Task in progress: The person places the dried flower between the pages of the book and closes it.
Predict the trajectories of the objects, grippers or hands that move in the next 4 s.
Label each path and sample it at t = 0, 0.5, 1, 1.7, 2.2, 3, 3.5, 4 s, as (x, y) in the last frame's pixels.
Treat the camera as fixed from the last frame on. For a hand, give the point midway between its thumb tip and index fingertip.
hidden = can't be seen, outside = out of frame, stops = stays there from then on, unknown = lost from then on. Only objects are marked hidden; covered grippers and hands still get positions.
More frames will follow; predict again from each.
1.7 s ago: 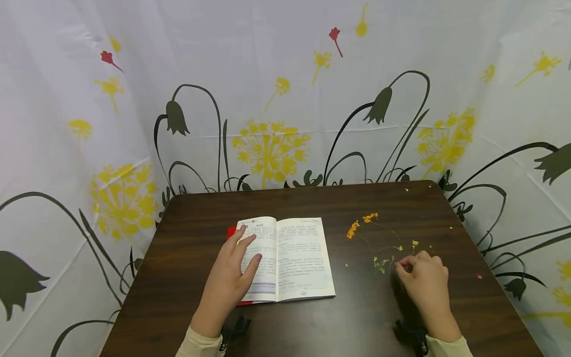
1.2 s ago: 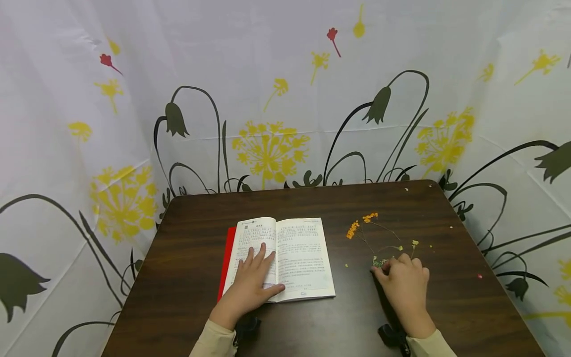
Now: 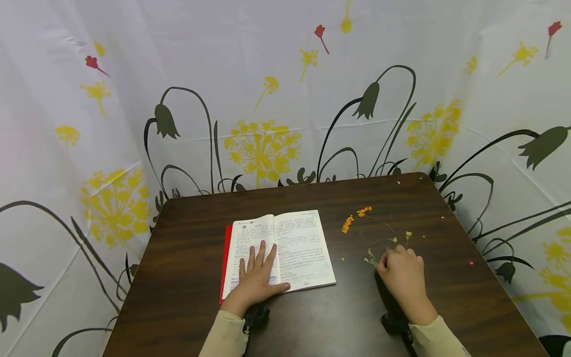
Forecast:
small green dried sprig: (371, 259) (371, 259) (371, 259) (369, 257) (331, 236) (281, 239) stops
right hand: (370, 264) (369, 264) (370, 257) (360, 261) (320, 238) (275, 231) (286, 226) (298, 258)

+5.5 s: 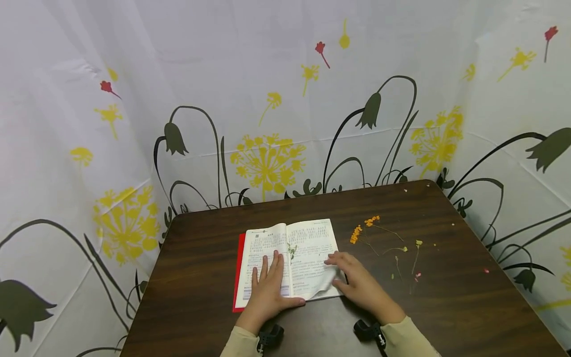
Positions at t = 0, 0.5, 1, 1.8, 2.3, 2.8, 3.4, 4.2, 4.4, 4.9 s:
left hand: (282, 275) (282, 275) (283, 276) (280, 304) (292, 270) (286, 272) (281, 266) stops
right hand: (317, 271) (305, 266) (290, 290) (283, 301) (283, 305) (286, 305) (288, 301) (346, 230) (355, 231) (356, 243)

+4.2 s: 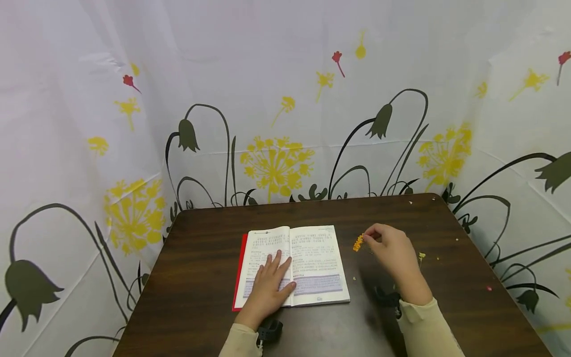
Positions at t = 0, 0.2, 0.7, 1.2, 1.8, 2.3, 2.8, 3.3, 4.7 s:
orange dried flower sprig: (359, 243) (359, 243) (359, 243) (359, 243) (359, 242) (359, 240) (360, 237) (341, 229) (300, 246)
right hand: (350, 236) (359, 238) (359, 250) (358, 252) (360, 256) (356, 253) (356, 250) (338, 244) (298, 257)

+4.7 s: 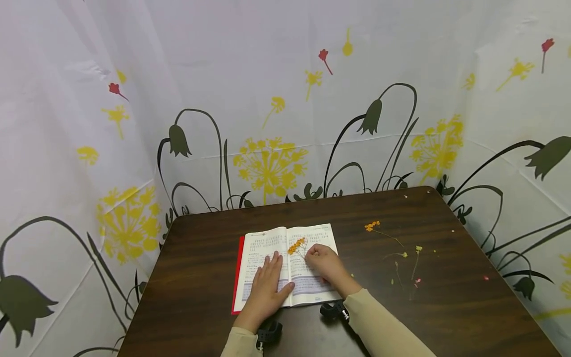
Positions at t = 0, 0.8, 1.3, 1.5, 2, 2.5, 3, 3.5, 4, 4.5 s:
right hand: (295, 257) (300, 259) (308, 271) (310, 280) (320, 281) (321, 283) (318, 281) (317, 272) (321, 257) (317, 258)

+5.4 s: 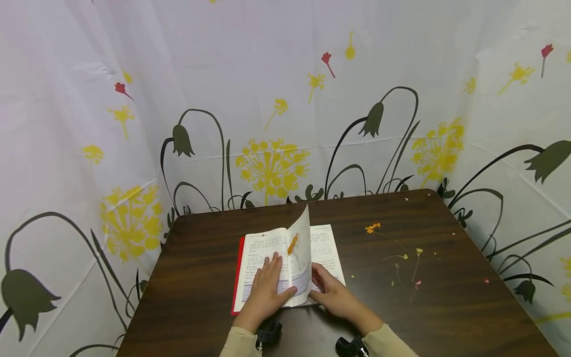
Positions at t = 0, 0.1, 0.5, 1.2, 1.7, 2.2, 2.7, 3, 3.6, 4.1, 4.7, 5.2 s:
thin dark dried stem: (411, 296) (411, 296) (411, 296) (411, 296) (411, 296) (411, 296) (411, 296) (411, 296) (411, 296) hidden hidden (422, 268)
right hand: (293, 276) (291, 279) (282, 296) (275, 306) (276, 305) (282, 299) (290, 302) (312, 303) (401, 285) (405, 287) (411, 280) (409, 270)

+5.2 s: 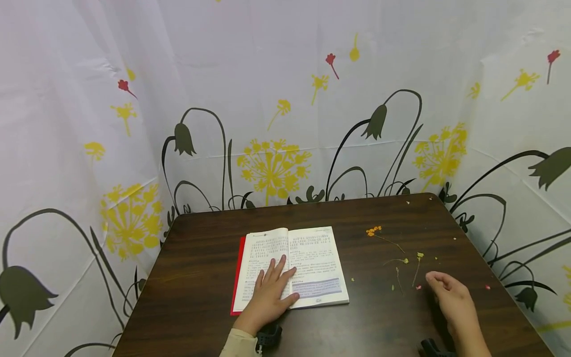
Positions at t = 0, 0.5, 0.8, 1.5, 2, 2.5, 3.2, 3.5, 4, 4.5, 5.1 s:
thin dark dried stem: (423, 272) (391, 266) (360, 259) (306, 254) (307, 261) (307, 261) (307, 261) (307, 261) (307, 261) (307, 261) hidden
right hand: (410, 273) (385, 274) (354, 265) (297, 250) (306, 250) (318, 286) (322, 287) (319, 285) (319, 287) (317, 272) (288, 286)

